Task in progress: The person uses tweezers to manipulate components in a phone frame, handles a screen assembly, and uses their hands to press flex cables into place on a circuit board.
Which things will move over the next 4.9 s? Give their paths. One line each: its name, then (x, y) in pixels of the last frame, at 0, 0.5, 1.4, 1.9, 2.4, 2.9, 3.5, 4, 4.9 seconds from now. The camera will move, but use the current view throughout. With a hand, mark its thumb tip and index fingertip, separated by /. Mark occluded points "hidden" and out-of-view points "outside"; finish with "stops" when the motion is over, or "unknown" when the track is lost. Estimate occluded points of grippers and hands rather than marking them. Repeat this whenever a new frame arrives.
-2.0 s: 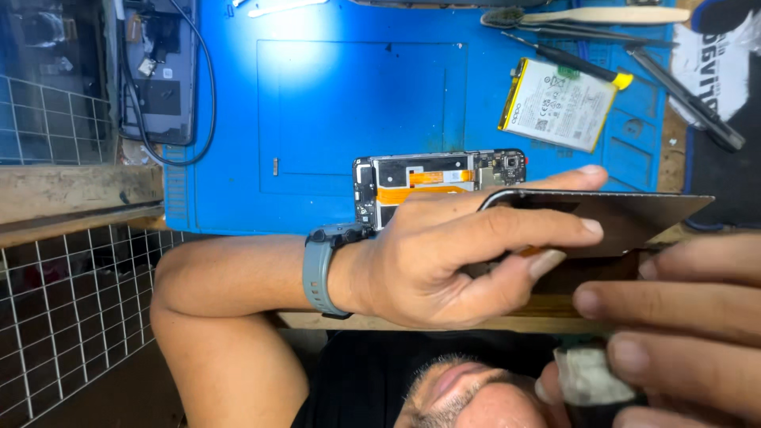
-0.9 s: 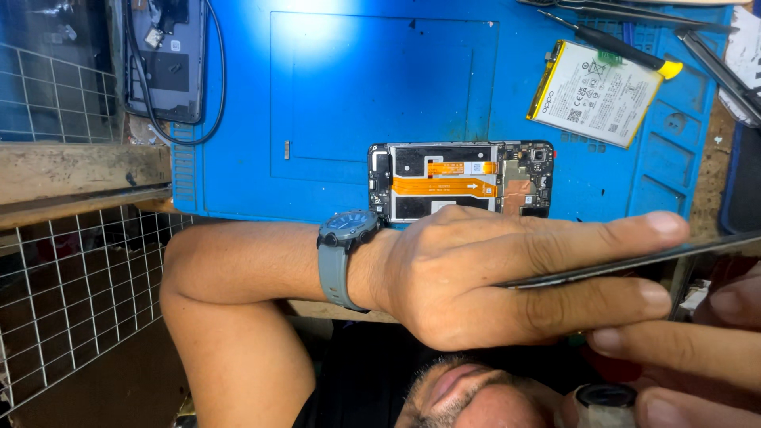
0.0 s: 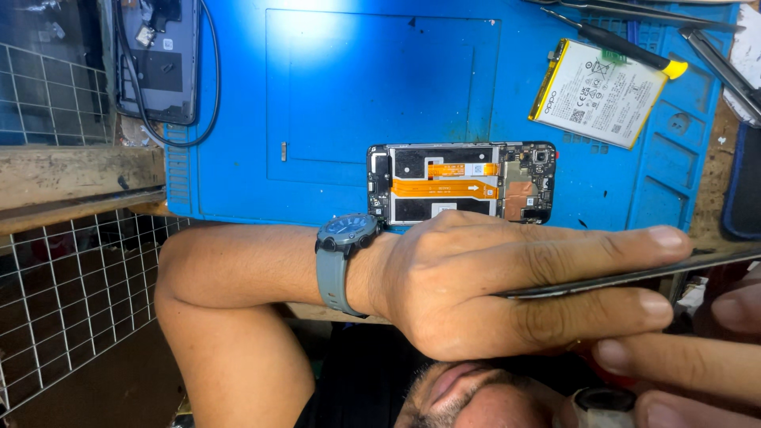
left hand: (546, 314)/(626, 299) (540, 314)/(622, 303) (547, 309)/(636, 298) (547, 304)/(641, 293) (549, 312)/(644, 292) (554, 315)/(642, 293) (553, 310)/(640, 291) (554, 311)/(635, 294) (543, 303)/(642, 292)
right hand: (698, 398)/(662, 400) (691, 404)/(655, 394) (685, 398)/(658, 396) (678, 385)/(678, 396) (657, 380)/(666, 386) (667, 385)/(667, 387) (659, 384)/(664, 384) stops

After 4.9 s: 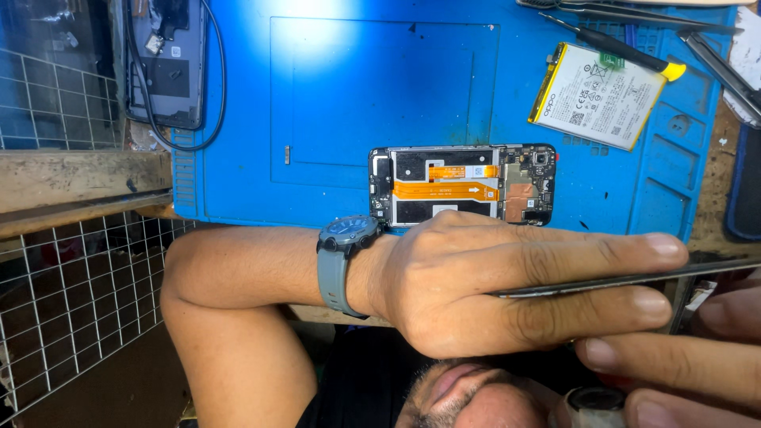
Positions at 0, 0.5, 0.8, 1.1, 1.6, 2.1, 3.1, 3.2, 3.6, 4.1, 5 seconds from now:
left hand: (540, 307)/(637, 296) (535, 303)/(632, 294) (536, 306)/(623, 292) (538, 307)/(626, 293) (554, 315)/(640, 298) (540, 309)/(631, 294) (549, 315)/(634, 295) (550, 316)/(639, 299) (537, 306)/(623, 296) (548, 310)/(633, 300) (546, 316)/(628, 301)
right hand: (663, 390)/(661, 392) (668, 382)/(647, 381) (669, 388)/(658, 389) (665, 381)/(648, 380) (676, 393)/(664, 395) (675, 382)/(649, 378) (672, 399)/(657, 401) (661, 384)/(642, 383) (671, 391)/(655, 397) (664, 388)/(640, 387) (664, 389)/(640, 380)

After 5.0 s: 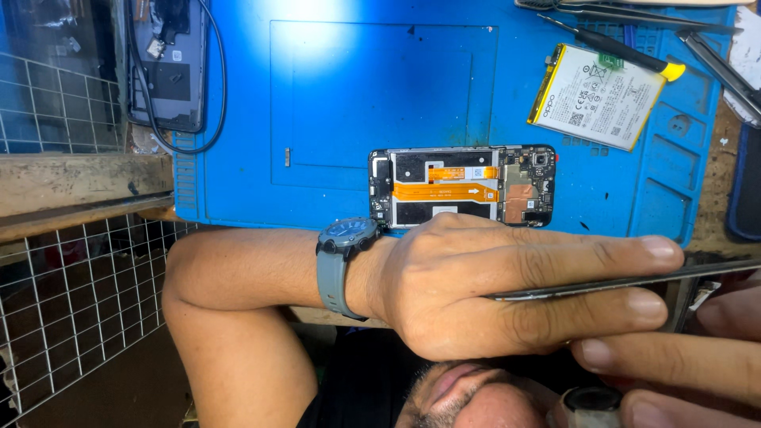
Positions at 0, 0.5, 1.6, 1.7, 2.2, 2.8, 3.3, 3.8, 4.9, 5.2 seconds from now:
phone screen assembly with orange flex cable: (633, 281) (633, 282) (630, 282) (631, 281) (632, 282) (631, 283) (628, 282) (657, 304) (590, 272) (592, 266)
small black magnifier loupe wrapped in tape: (590, 409) (589, 409) (588, 411) (588, 411) (588, 412) (588, 411) (586, 409) outside outside outside
left hand: (544, 316)/(626, 299) (541, 315)/(628, 299) (550, 316)/(631, 299) (541, 313)/(632, 297) (535, 300)/(619, 296) (536, 306)/(630, 301) (535, 306)/(613, 299) (546, 312)/(608, 291) (507, 277)/(534, 239) (512, 274)/(542, 233)
right hand: (668, 389)/(643, 381) (668, 389)/(649, 387) (670, 389)/(642, 367) (666, 384)/(631, 348) (660, 378)/(625, 336) (664, 384)/(626, 357) (663, 385)/(628, 358) (687, 408)/(660, 397) outside outside

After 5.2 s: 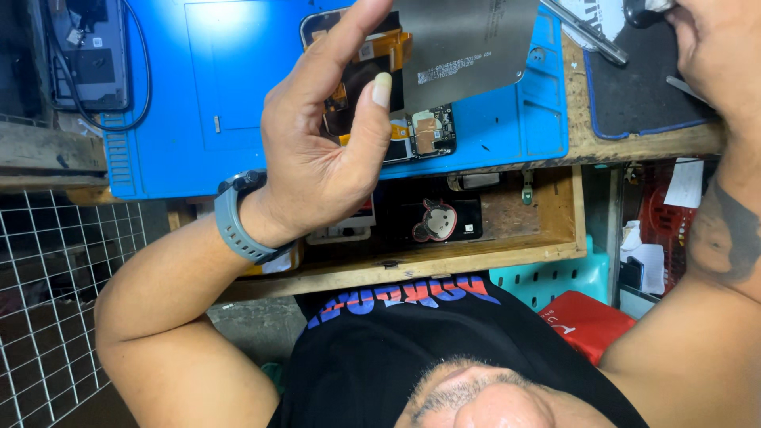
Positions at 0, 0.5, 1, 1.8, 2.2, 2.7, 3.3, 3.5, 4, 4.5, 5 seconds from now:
phone screen assembly with orange flex cable: (423, 50) (438, 32) outside (482, 26) (539, 64) outside (487, 8) (481, 28) (478, 27) (477, 24) (482, 10)
small black magnifier loupe wrapped in tape: (646, 11) outside stops
open phone frame with circuit board: (390, 139) (390, 139) (390, 139) (390, 139) (390, 139) (390, 139) (390, 139) (390, 139) (380, 147) stops
left hand: (379, 89)/(370, 15) (398, 67)/outside outside (452, 27)/outside (481, 125)/(491, 68) (422, 33)/outside (400, 30)/outside (406, 145)/(410, 102) (406, 180)/(408, 115) (405, 174)/(391, 114) (400, 179)/(397, 117)
right hand: (685, 29)/(676, 19) (655, 73)/(669, 29) (585, 80)/outside (504, 87)/outside (538, 112)/(499, 87) (547, 34)/outside (512, 70)/outside (509, 78)/outside (505, 77)/outside (482, 102)/outside (449, 152)/(412, 96)

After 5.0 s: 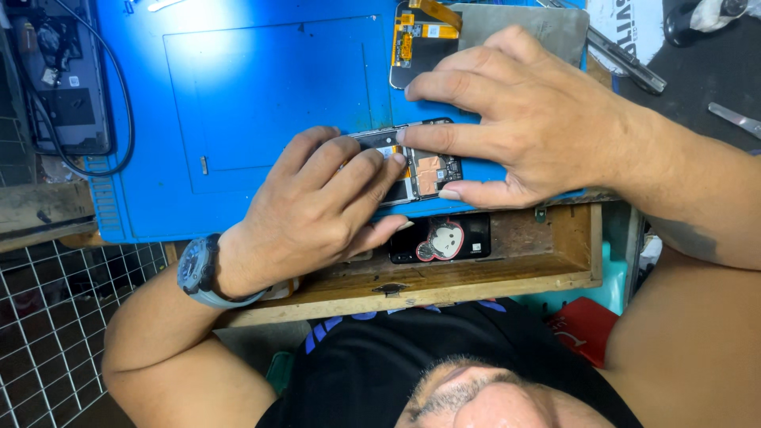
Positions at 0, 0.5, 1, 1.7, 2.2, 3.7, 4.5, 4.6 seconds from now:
open phone frame with circuit board: (378, 166) (382, 165) (381, 167) (379, 167) (379, 165) (380, 187) (410, 120) (420, 115)
left hand: (400, 217)/(395, 156) (400, 216)/(399, 155) (400, 221)/(400, 158) (401, 217)/(396, 156) (397, 209)/(391, 157) (369, 219)/(373, 120) (369, 149)/(339, 87) (380, 130)/(368, 83)
right hand: (451, 190)/(411, 136) (447, 184)/(410, 135) (455, 182)/(413, 132) (445, 197)/(403, 132) (444, 211)/(406, 130) (411, 164)/(397, 124) (453, 107)/(423, 84) (456, 122)/(428, 95)

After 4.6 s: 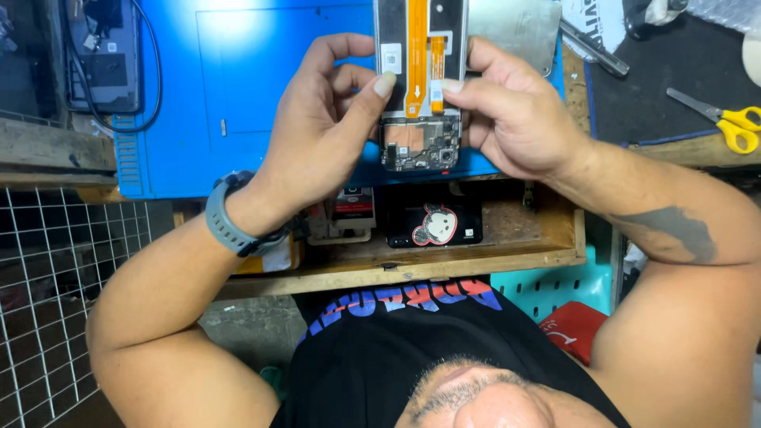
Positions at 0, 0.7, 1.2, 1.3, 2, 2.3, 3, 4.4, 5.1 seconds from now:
open phone frame with circuit board: (421, 74) (412, 113) (412, 132) (413, 134) (405, 124) (347, 92) (350, 103) (376, 133) (380, 131)
left hand: (384, 91)/(374, 51) (384, 94)/(406, 71) (413, 104)/(432, 84) (407, 108)/(415, 89) (387, 111)/(382, 103) (341, 123)/(330, 103) (313, 130)/(230, 47) (382, 178)/(361, 82) (383, 171)/(372, 84)
right hand: (453, 87)/(429, 63) (542, 94)/(531, 25) (461, 173)/(453, 84) (457, 170)/(448, 86) (463, 163)/(467, 62) (447, 190)/(429, 70) (406, 166)/(366, 49) (439, 136)/(436, 108) (442, 135)/(442, 109)

